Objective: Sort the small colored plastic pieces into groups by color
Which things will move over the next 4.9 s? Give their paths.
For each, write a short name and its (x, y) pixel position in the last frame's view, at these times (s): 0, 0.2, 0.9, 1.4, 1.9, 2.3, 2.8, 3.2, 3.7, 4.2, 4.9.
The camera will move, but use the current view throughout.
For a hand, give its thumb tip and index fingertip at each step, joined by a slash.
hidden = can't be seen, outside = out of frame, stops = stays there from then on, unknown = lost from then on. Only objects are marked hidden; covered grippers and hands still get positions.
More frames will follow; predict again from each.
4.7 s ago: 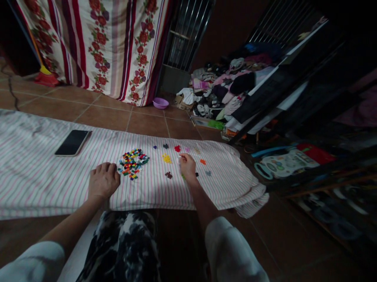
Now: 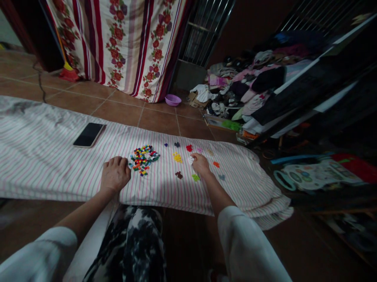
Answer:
small red plastic piece: hidden hidden hidden (145, 168) (148, 166) (169, 153) (194, 148) (192, 148) hidden hidden hidden
right hand: (197, 160)/(190, 156) (196, 159)/(190, 155) (148, 170)/(144, 168) (146, 169)/(145, 169) (150, 168)/(150, 168) (171, 155)/(168, 153) (196, 149)/(193, 147) (194, 151)/(190, 147) (195, 148)/(191, 144) (157, 160)/(152, 159) (148, 169)/(145, 167)

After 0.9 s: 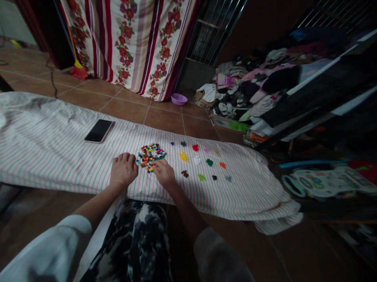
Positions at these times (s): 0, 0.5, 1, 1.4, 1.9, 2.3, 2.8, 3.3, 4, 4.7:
small red plastic piece: hidden (152, 165) (155, 164) (177, 152) (200, 148) (199, 148) hidden hidden hidden hidden
right hand: (155, 168)/(151, 165) (153, 166)/(152, 167) (157, 166)/(157, 166) (178, 154)/(175, 152) (202, 149)/(199, 147) (200, 151)/(197, 146) (201, 148)/(197, 144) (164, 158)/(159, 157) (155, 166)/(152, 165) (162, 165)/(158, 163)

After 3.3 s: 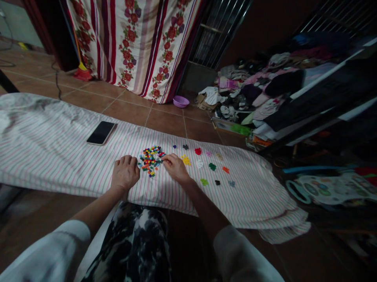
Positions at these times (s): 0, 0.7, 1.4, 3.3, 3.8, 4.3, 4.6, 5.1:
small orange plastic piece: (156, 169) (157, 168) (163, 165) (229, 171) (229, 170) hidden hidden hidden
right hand: (166, 162)/(161, 161) (157, 170)/(154, 168) (164, 169)/(161, 166) (232, 174)/(228, 169) (234, 171)/(230, 167) (180, 173)/(175, 170) (159, 176)/(153, 172) (156, 175)/(153, 173)

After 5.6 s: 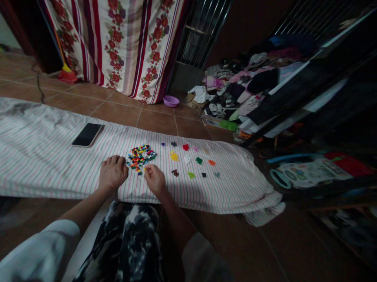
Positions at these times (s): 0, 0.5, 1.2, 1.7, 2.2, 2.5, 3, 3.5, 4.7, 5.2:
small yellow plastic piece: (145, 168) (160, 158) (173, 154) hidden hidden hidden hidden hidden hidden hidden
right hand: (147, 172)/(144, 170) (162, 161)/(160, 158) (176, 155)/(172, 155) (175, 158)/(174, 154) (170, 159)/(172, 152) (168, 157)/(167, 154) (167, 158)/(166, 154) (174, 153)/(170, 151) (148, 149)/(146, 150) (140, 149)/(138, 150)

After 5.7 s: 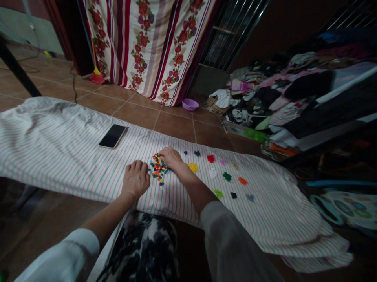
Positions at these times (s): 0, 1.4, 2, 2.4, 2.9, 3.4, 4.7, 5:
small purple plastic piece: (159, 156) (189, 150) (184, 151) (184, 151) (186, 150) (187, 150) hidden hidden
small purple plastic piece: hidden hidden hidden hidden hidden hidden (158, 151) (169, 147)
right hand: (161, 156)/(158, 157) (191, 151)/(187, 149) (185, 152)/(183, 150) (185, 152)/(183, 150) (185, 150)/(184, 149) (185, 151)/(184, 149) (161, 151)/(158, 151) (172, 149)/(169, 147)

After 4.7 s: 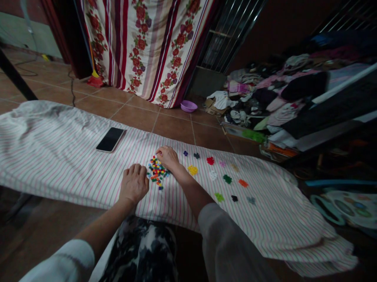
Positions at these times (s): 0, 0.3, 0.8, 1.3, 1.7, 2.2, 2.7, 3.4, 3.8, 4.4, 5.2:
small purple plastic piece: (157, 154) (168, 149) (185, 151) (186, 153) hidden hidden hidden hidden hidden hidden hidden
right hand: (159, 154)/(157, 154) (171, 152)/(168, 149) (187, 152)/(184, 151) (190, 153)/(185, 150) (194, 154)/(190, 153) (195, 155)/(194, 155) (203, 157)/(197, 153) (198, 160)/(193, 155) (197, 159)/(193, 156) (198, 156)/(195, 153) (161, 190)/(158, 190)

